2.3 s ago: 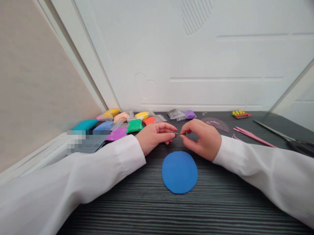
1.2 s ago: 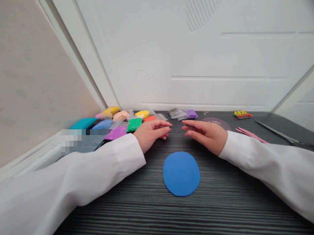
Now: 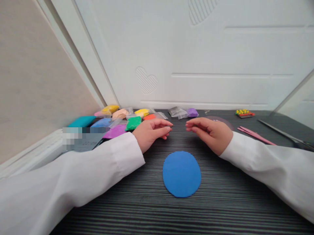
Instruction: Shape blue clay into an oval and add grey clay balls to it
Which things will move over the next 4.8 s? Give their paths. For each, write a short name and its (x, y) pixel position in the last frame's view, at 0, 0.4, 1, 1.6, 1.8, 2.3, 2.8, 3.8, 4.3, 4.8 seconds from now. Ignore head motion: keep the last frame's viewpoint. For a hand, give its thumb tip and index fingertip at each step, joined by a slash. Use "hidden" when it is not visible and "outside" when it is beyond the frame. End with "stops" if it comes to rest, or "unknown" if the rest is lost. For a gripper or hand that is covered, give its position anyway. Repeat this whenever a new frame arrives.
small grey clay ball: (187, 126) (190, 129) (194, 128) (186, 130) (190, 134) (188, 129) (189, 132) hidden hidden hidden
right hand: (193, 129)/(187, 125) (191, 130)/(190, 131) (193, 125)/(197, 135) (194, 131)/(184, 129) (189, 137)/(186, 133) (192, 132)/(185, 127) (192, 134)/(185, 129) (241, 191)/(220, 160) (244, 206)/(218, 162) (247, 212)/(217, 167)

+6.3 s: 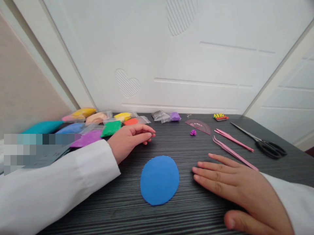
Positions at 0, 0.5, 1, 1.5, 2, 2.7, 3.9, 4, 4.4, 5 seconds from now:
left hand: (153, 134)/(154, 133) (153, 134)/(155, 132) (152, 134)/(154, 130) (153, 134)/(155, 131) (152, 134)/(154, 130) (151, 131)/(153, 130) (154, 130)/(143, 136) (153, 128)/(144, 134) (155, 133)/(154, 127) (150, 125)/(145, 136)
right hand: (222, 217)/(196, 174) (218, 207)/(197, 166) (219, 207)/(199, 167) (226, 171)/(210, 147) (205, 177)/(194, 164) (197, 170)/(188, 173) (195, 180)/(196, 175) (195, 179)/(193, 173) (196, 182)/(194, 173) (197, 186)/(200, 178)

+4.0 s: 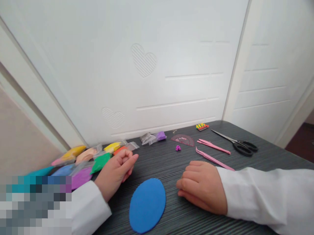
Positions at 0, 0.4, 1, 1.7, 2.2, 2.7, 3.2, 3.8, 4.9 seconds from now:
left hand: (138, 154)/(132, 161) (142, 158)/(141, 152) (135, 152)/(133, 163) (129, 150)/(132, 153) (134, 152)/(133, 151) (135, 153)/(133, 151) (134, 152)/(133, 151) (134, 151)/(131, 145) (137, 154)/(136, 148)
right hand: (179, 195)/(179, 189) (179, 198)/(179, 188) (181, 201)/(185, 193) (185, 191)/(177, 188) (181, 192)/(176, 187) (182, 188)/(176, 188) (182, 188)/(180, 190) (180, 195)/(183, 189) (184, 197)/(190, 192)

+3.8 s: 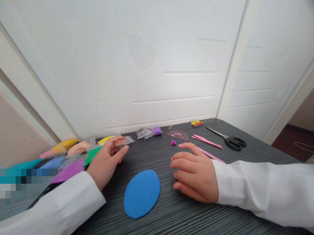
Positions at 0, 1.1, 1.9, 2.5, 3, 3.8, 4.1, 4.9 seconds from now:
left hand: (130, 145)/(127, 139) (133, 148)/(132, 143) (134, 150)/(132, 144) (135, 149)/(132, 143) (136, 151)/(135, 149) (136, 153)/(135, 151) (136, 153)/(135, 150) (138, 157)/(136, 152)
right hand: (174, 186)/(177, 180) (177, 187)/(183, 183) (176, 180)/(171, 174) (182, 179)/(172, 178) (183, 172)/(177, 177) (176, 181)/(173, 177) (176, 180)/(177, 176) (178, 177)/(170, 174)

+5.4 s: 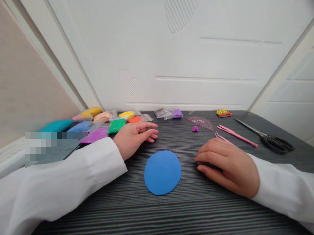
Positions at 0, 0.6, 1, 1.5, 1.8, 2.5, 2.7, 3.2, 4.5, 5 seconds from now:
left hand: (157, 131)/(158, 128) (151, 130)/(157, 121) (148, 133)/(156, 127) (152, 124)/(152, 127) (147, 117)/(142, 130) (152, 123)/(146, 134) (152, 123)/(149, 132) stops
right hand: (200, 168)/(195, 164) (203, 165)/(193, 161) (204, 164)/(193, 160) (200, 173)/(203, 166) (201, 167)/(197, 162) (204, 163)/(195, 160) (207, 160)/(194, 157) (203, 165)/(197, 160) (205, 163)/(195, 159) (200, 172)/(191, 163)

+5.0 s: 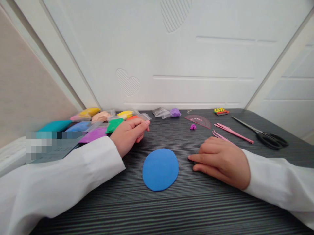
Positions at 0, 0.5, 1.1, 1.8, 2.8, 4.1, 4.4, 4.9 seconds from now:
small grey clay ball: (195, 163) (195, 162) (198, 163) (196, 165) (196, 160) (159, 146) (161, 140) (162, 138)
left hand: (150, 122)/(147, 132) (150, 122)/(148, 133) (150, 123)/(148, 132) (150, 122)/(147, 132) (150, 123)/(148, 133) (152, 123)/(150, 134) (155, 131)/(157, 133) (152, 128)/(157, 121)
right hand: (197, 168)/(188, 160) (200, 186)/(187, 157) (205, 171)/(192, 154) (208, 176)/(194, 167) (202, 166)/(195, 159) (164, 147)/(157, 146) (165, 143)/(160, 141) (164, 141)/(161, 139)

